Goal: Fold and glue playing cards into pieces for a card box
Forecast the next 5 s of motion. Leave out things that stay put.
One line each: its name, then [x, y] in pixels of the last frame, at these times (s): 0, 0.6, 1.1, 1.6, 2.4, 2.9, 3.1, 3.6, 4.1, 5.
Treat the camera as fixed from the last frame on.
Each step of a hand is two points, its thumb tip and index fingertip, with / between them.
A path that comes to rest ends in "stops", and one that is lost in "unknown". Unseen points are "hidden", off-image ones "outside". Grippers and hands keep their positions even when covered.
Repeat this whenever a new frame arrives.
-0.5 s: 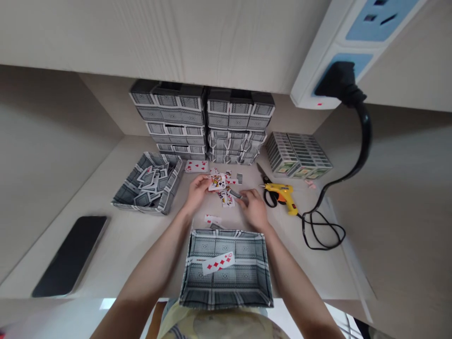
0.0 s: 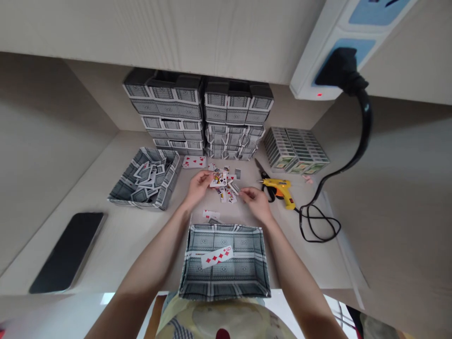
folded face card: [219, 179] [221, 183] [223, 187] [226, 193] [228, 201] [229, 201] [228, 195] [205, 176] hidden hidden
left hand: [215, 176]/[214, 176] [218, 179]/[217, 177] [221, 183]/[221, 182] [221, 189]/[225, 187] [232, 199]/[231, 200] [232, 197]/[226, 199] [229, 192]/[223, 195] [200, 173]/[196, 179] unknown

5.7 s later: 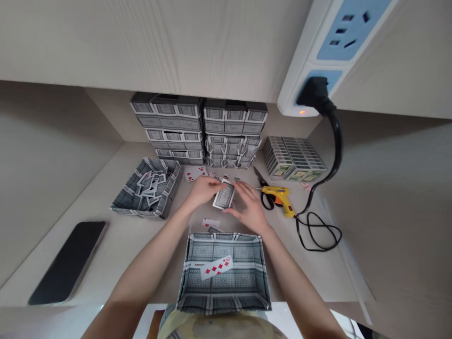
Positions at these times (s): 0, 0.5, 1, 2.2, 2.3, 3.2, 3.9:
red-suit playing card with grey back: [224, 196] [230, 188] [228, 193] [228, 197] stops
left hand: [227, 184]/[223, 190] [234, 199]/[231, 179] [228, 195]/[230, 186] [227, 195]/[226, 195] [227, 196]/[226, 195] [226, 197]/[225, 197] [227, 197]/[225, 199]
right hand: [226, 211]/[232, 183] [223, 204]/[230, 184] [227, 202]/[226, 192] [230, 199]/[226, 195] [230, 199]/[226, 196] [231, 197]/[229, 198] [233, 195]/[234, 199]

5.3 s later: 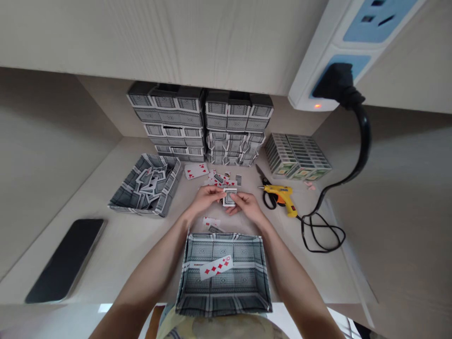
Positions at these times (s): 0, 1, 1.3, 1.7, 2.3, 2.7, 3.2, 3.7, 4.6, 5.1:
red-suit playing card with grey back: [197, 170] [197, 170] [197, 170] [197, 169] [197, 170] [232, 188] [234, 191] [227, 187] [227, 193] [227, 194]
left hand: [226, 195]/[225, 195] [228, 193]/[225, 194] [226, 191]/[224, 191] [206, 183]/[209, 173] [204, 182]/[208, 177] [227, 198]/[233, 200] [233, 198]/[227, 186] [227, 192]/[225, 180] [227, 192]/[226, 194] [228, 193]/[226, 195]
right hand: [232, 196]/[228, 202] [232, 192]/[234, 202] [230, 195]/[231, 200] [235, 190]/[237, 181] [238, 191]/[231, 190] [240, 193]/[235, 193] [235, 194]/[236, 188] [232, 195]/[228, 189] [231, 194]/[229, 193] [231, 194]/[230, 194]

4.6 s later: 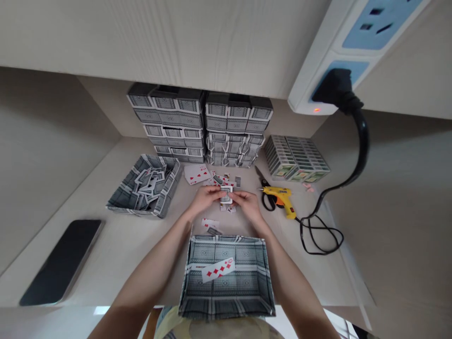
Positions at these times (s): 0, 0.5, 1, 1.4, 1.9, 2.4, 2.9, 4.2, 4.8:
left hand: [226, 194]/[225, 196] [227, 194]/[225, 196] [228, 194]/[222, 197] [227, 194]/[224, 196] [228, 194]/[224, 195] [230, 193]/[223, 197] [226, 193]/[224, 193] [228, 194]/[222, 202] [229, 196]/[225, 206]

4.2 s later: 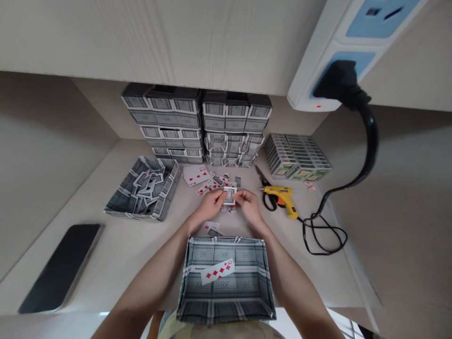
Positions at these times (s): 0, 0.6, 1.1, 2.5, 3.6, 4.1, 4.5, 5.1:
red-suit playing card with grey back: [230, 196] [231, 194] [231, 195] [219, 213] stops
red-suit playing card with grey back: [198, 175] [198, 175] [198, 175] [222, 188] [228, 196] [233, 190] [233, 192] [229, 190]
left hand: [228, 194]/[222, 203] [230, 197]/[225, 207] [229, 197]/[222, 207] [218, 189]/[216, 184] [229, 200]/[225, 199] [233, 206]/[225, 185] [231, 200]/[226, 193] [228, 197]/[224, 185]
right hand: [233, 194]/[234, 198] [234, 194]/[234, 197] [233, 194]/[233, 198] [222, 204]/[230, 181] [220, 209]/[224, 191] [229, 198]/[231, 191] [232, 195]/[234, 192] [233, 195]/[236, 189]

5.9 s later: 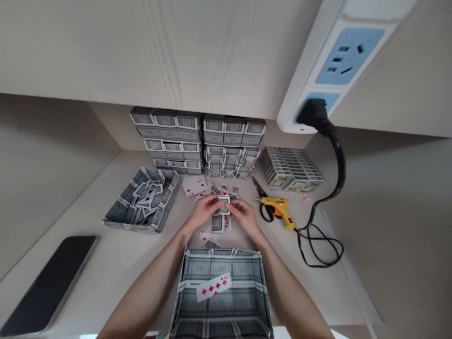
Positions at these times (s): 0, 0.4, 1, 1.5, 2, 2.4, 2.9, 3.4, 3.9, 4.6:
left hand: [224, 204]/[225, 200] [225, 203]/[222, 202] [225, 203]/[223, 203] [225, 204]/[224, 204] [225, 204]/[225, 204] [224, 199]/[221, 208] stops

